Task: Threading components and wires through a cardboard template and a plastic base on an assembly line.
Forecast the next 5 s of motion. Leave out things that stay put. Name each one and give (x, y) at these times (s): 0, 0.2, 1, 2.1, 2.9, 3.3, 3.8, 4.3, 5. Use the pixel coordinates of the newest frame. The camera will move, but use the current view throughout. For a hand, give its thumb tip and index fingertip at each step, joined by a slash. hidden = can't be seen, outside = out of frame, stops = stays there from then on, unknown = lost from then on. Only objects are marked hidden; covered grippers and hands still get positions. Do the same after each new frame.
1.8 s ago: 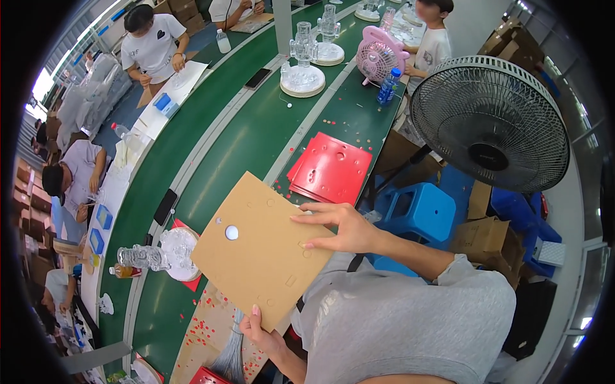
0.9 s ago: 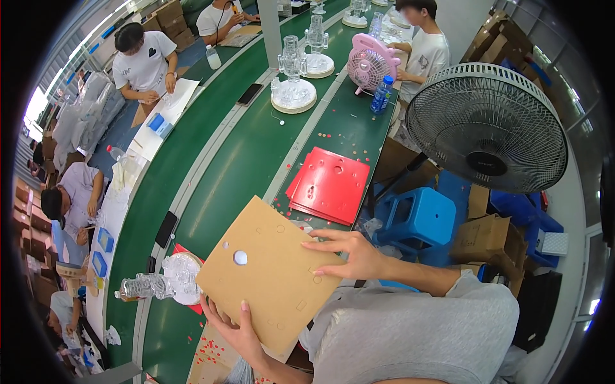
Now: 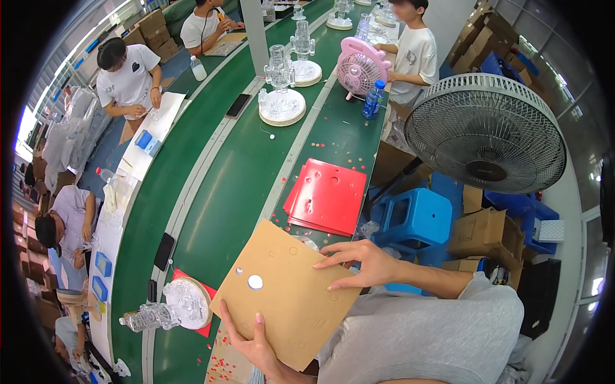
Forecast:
right hand: (333, 288)/(317, 266) (327, 276)/(317, 263) stops

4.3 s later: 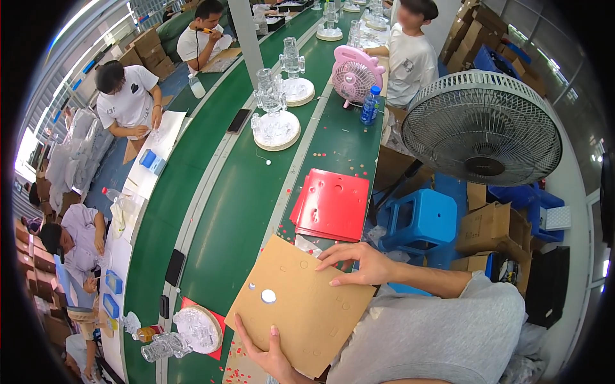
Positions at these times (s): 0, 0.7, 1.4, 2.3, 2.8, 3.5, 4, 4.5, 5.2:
left hand: (273, 330)/(236, 315) (276, 330)/(237, 315) (278, 330)/(239, 312) (280, 334)/(239, 318) (287, 328)/(245, 315) (285, 325)/(244, 310) (282, 329)/(243, 313) (284, 324)/(243, 309) (277, 325)/(239, 309)
right hand: (333, 285)/(317, 269) (333, 285)/(319, 270) (316, 272)/(298, 247) (312, 283)/(291, 258) (325, 275)/(301, 249) (325, 271)/(302, 244) (330, 281)/(305, 251) (332, 275)/(307, 247) (327, 281)/(304, 254)

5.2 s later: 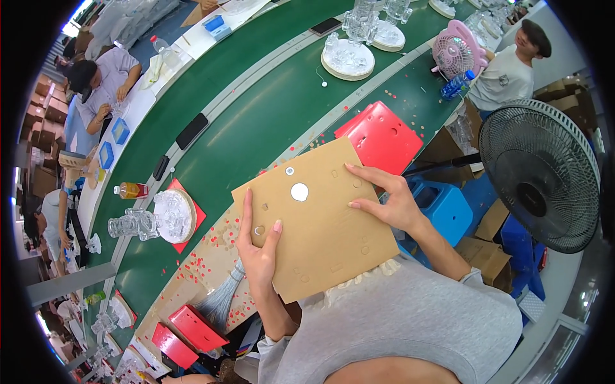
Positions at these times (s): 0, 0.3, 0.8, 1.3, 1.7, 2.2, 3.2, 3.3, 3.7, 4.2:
brown cardboard template with holes: (316, 219) (319, 219) (319, 220) (320, 220) (320, 219) (319, 222) (317, 220) (316, 216) (313, 211) (306, 210)
left hand: (280, 225)/(249, 190) (285, 228)/(253, 192) (284, 226)/(250, 192) (285, 226)/(251, 191) (278, 223)/(253, 196) (280, 228)/(268, 216) (319, 278)/(298, 238) (330, 285)/(303, 235) (327, 277)/(292, 225) (311, 266)/(271, 224)
right hand: (355, 205)/(348, 166) (359, 203)/(352, 165) (360, 174)/(351, 163) (348, 181)/(343, 156) (346, 193)/(335, 168) unknown

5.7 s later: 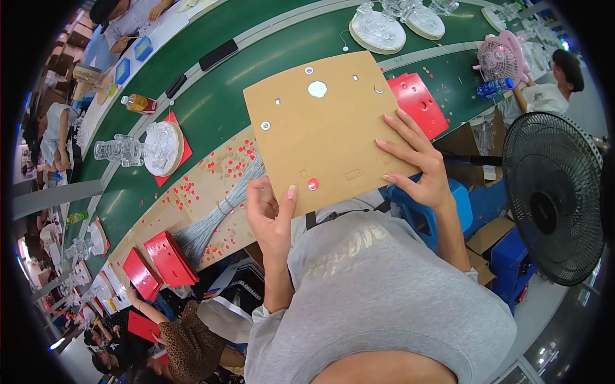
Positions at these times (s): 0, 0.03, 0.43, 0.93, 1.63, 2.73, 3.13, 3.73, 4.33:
left hand: (294, 187)/(284, 175) (295, 187)/(282, 171) (311, 194)/(297, 162) (306, 194)/(304, 163) (308, 186)/(302, 155) (347, 206)/(343, 174) (346, 204)/(341, 164) (348, 196)/(328, 144) (346, 180)/(340, 131)
right hand: (387, 179)/(380, 142) (387, 179)/(381, 141) (387, 180)/(381, 140) (387, 177)/(381, 140) (382, 174)/(382, 163) (357, 191)/(352, 177) (380, 177)/(378, 170) (381, 123)/(390, 86) (361, 157)/(348, 124)

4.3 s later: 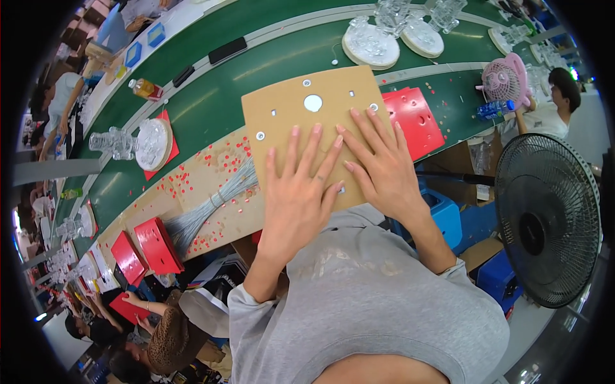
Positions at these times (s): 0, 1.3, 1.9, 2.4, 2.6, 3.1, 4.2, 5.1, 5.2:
brown cardboard template with holes: (319, 142) (329, 146) (323, 145) (320, 143) (323, 144) (321, 129) stops
thin silver wire: hidden hidden hidden hidden hidden hidden (422, 101) (450, 67) (452, 66)
left hand: (334, 184)/(332, 135) (358, 178)/(339, 135) (352, 185)/(330, 146) (350, 179)/(331, 143) (349, 180)/(342, 148) (367, 191)/(347, 134) (365, 187)/(367, 148) unknown
right hand: (351, 162)/(341, 129) (338, 97)/(329, 100) (263, 41)/(245, 64) (261, 40)/(239, 68) (272, 44)/(246, 72) (455, 45)/(449, 41) (399, 139)/(382, 134) (394, 141)/(378, 132) (393, 142)/(378, 133)

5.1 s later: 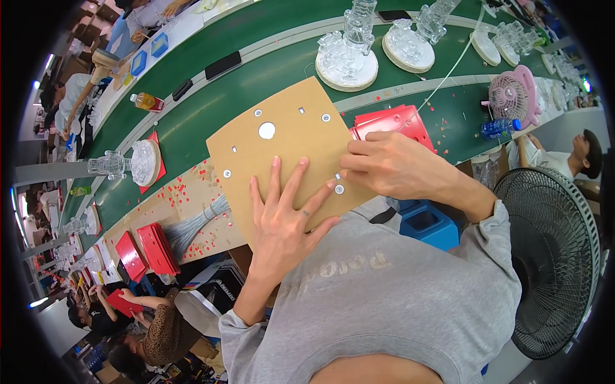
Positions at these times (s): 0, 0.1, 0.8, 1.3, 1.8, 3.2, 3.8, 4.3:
thin silver wire: (434, 93) (437, 92) (424, 121) (422, 133) (415, 133) (416, 144) (395, 152) (399, 146)
right hand: (363, 178)/(346, 168) (363, 178)/(347, 168) (367, 175)/(355, 167) (360, 182)/(354, 174) (367, 177)/(361, 167) (351, 214)/(335, 166) (337, 211)/(326, 164) (289, 197)/(283, 193)

